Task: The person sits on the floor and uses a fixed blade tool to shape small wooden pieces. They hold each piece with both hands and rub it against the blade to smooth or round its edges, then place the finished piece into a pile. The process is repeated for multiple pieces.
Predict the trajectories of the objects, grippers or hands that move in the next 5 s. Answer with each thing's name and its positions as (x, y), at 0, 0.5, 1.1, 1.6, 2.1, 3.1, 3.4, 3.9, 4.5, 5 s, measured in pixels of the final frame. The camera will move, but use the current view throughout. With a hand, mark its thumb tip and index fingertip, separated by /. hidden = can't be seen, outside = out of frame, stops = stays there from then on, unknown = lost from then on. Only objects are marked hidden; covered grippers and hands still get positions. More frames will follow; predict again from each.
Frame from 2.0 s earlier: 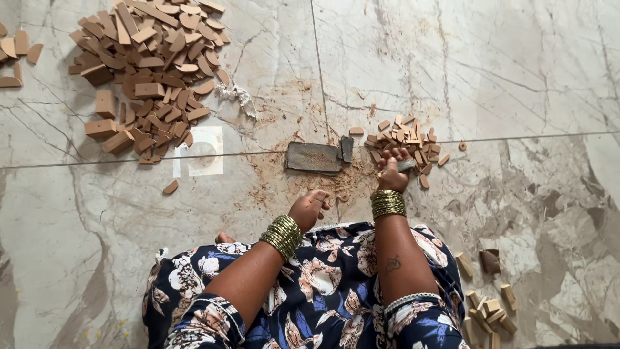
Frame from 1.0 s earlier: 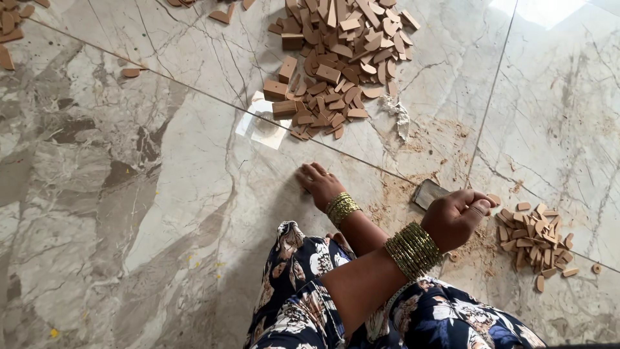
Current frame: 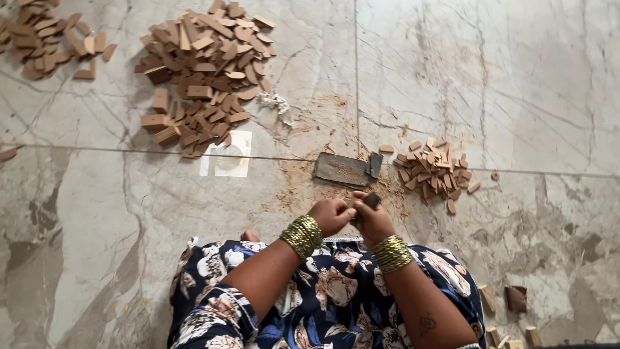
small folded gray sandpaper: (371, 201) (330, 213) hidden hidden hidden (331, 217) (341, 216) (343, 206) (336, 204) (336, 204)
small rounded wooden piece: (351, 207) (341, 209) (330, 211) (328, 214) (325, 215) (324, 216) (331, 213) (324, 211) (323, 204) (320, 204)
left hand: (352, 212)/(346, 215) (327, 214)/(326, 223) (329, 205)/(332, 216) (328, 207)/(330, 219) (324, 207)/(332, 214) (323, 220)/(329, 211) (332, 216)/(336, 215) (332, 215)/(327, 212) (323, 212)/(318, 210) (316, 203)/(321, 205)
right hand: (358, 203)/(354, 195) (338, 231)/(331, 196) (337, 222)/(337, 193) (337, 224)/(336, 193) (337, 220)/(331, 194) (336, 226)/(331, 196) (343, 223)/(335, 199) (342, 216)/(343, 186) (338, 211)/(335, 184) (342, 217)/(340, 186)

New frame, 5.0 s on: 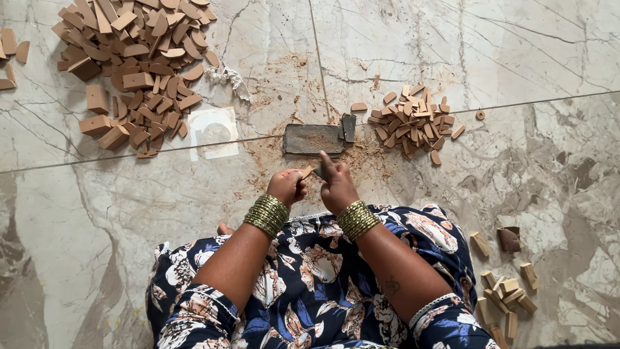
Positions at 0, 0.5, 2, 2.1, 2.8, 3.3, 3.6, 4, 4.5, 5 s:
small folded gray sandpaper: (320, 172) (324, 168) (319, 170) (312, 175) (316, 171) (319, 165) (337, 162) (412, 138) (329, 180) (353, 197)
small rounded wooden piece: (307, 173) (312, 179) (307, 173) (303, 174) (306, 172) (309, 177) (326, 167) (391, 139) hidden hidden
left hand: (300, 173)/(305, 174) (305, 179)/(314, 175) (300, 174)/(301, 166) (300, 174)/(300, 167) (301, 175)/(302, 169) (305, 176)/(305, 171) (310, 171)/(313, 166) (310, 164)/(312, 156) (236, 120)/(232, 117) (184, 109)/(154, 92)
right hand: (328, 183)/(320, 152) (329, 177)/(322, 152) (323, 178)/(319, 153) (320, 183)/(313, 158) (315, 172)/(313, 152) (319, 175)/(308, 163) (332, 162)/(328, 158) (403, 129)/(414, 117) (327, 183)/(319, 172) (349, 201)/(344, 190)

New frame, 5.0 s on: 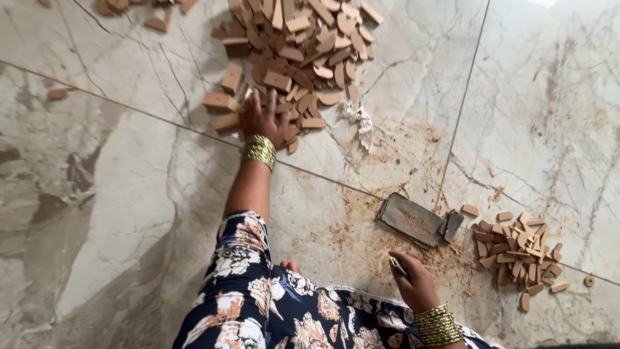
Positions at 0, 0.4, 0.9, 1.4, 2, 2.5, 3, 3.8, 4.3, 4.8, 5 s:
small folded gray sandpaper: (398, 266) (396, 254) (393, 227) (382, 222) (406, 229) (416, 230) (420, 223) (383, 218) (392, 221) (398, 221) (413, 221)
handful of flat wooden pieces: (274, 113) (278, 147) (277, 163) (277, 184) stops
thick wooden block: (226, 121) (221, 134) (235, 138) stops
small rounded wooden piece: hidden hidden hidden (330, 182) (374, 188) (368, 189) (358, 184) hidden hidden (380, 215) (385, 220)
left hand: (292, 107)/(276, 80) (292, 146)/(282, 118) (291, 151)/(292, 144) (348, 176)/(350, 166) (392, 187)/(398, 177) (382, 189)/(387, 178) (374, 184)/(371, 178) (382, 207)/(388, 203) (379, 203)/(379, 210) (386, 215)/(389, 217) (384, 219)/(387, 220)
right hand: (393, 268)/(392, 254) (392, 256)/(391, 245) (387, 225)/(385, 214) (377, 222)/(373, 212) (395, 227)/(394, 209) (405, 227)/(408, 210) (412, 225)/(409, 208) (389, 227)/(389, 195) (387, 222)/(377, 210) (399, 226)/(393, 207) (407, 220)/(405, 199)

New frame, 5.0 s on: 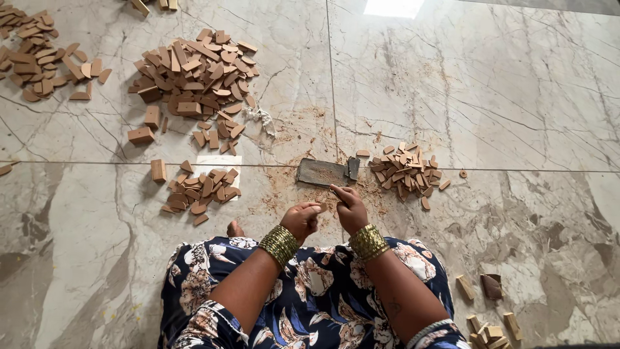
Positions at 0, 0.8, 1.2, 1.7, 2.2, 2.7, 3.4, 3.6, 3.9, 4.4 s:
small folded gray sandpaper: (341, 199) (325, 203) (327, 200) (323, 204) (313, 213) (312, 210) (328, 203) (316, 213) (322, 205) (319, 208)
small rounded wooden piece: (320, 207) (313, 204) (315, 199) (311, 201) (304, 208) (303, 210) (312, 213) stops
left hand: (319, 206)/(322, 206) (315, 200)/(320, 203) (312, 200)/(313, 195) (312, 200)/(310, 196) (304, 202)/(308, 203) (304, 204)/(307, 202) (311, 203)/(315, 208) (310, 210)/(314, 209) stops
right hand: (337, 200)/(328, 184) (327, 208)/(317, 193) (328, 206)/(320, 191) (326, 210)/(315, 199) (319, 212)/(309, 205) (320, 212)/(309, 203) (328, 200)/(321, 201) (320, 209)/(312, 208) (322, 207)/(315, 199) (327, 211)/(317, 196)

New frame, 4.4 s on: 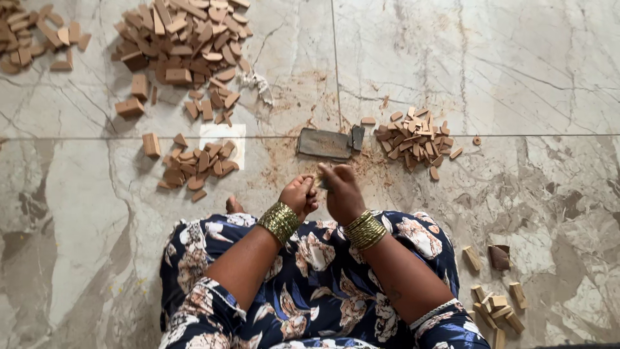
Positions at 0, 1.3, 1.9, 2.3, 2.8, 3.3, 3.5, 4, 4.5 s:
small rounded wooden piece: hidden hidden (257, 171) (286, 178) (322, 188) (313, 191) (314, 189) (315, 183) (316, 184)
left hand: (310, 178)/(314, 178) (364, 174)/(353, 158) (365, 153)/(362, 145) (347, 157)/(344, 147) (325, 171)/(329, 168) (314, 179)/(321, 178) stops
right hand: (331, 181)/(321, 166) (349, 179)/(339, 167) (265, 178)/(259, 173) (335, 177)/(334, 169) (333, 186)/(318, 171) (323, 188)/(322, 162) (326, 186)/(321, 165) (325, 186)/(321, 167) (328, 194)/(318, 169)

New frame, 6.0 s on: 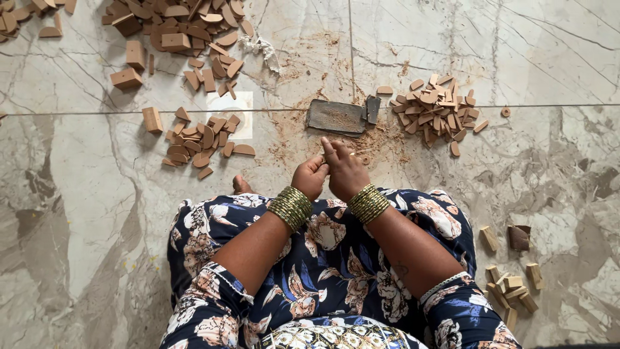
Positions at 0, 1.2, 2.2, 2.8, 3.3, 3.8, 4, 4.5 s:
small rounded wooden piece: (325, 160) (324, 155) (334, 158) (335, 161) (327, 167) (333, 159) (335, 155) (341, 167)
left hand: (329, 163)/(336, 156) (313, 149)/(320, 153) (328, 161)/(322, 170) (328, 162)/(321, 173) (327, 158)/(319, 171) (322, 158)/(320, 169) (327, 159)/(323, 170) (336, 165)/(340, 173)
right hand: (331, 167)/(325, 138) (347, 159)/(343, 136) (348, 157)/(339, 139) (352, 159)/(337, 133) (341, 160)/(328, 141) (331, 164)/(317, 143) (348, 159)/(343, 132) (342, 164)/(338, 153)

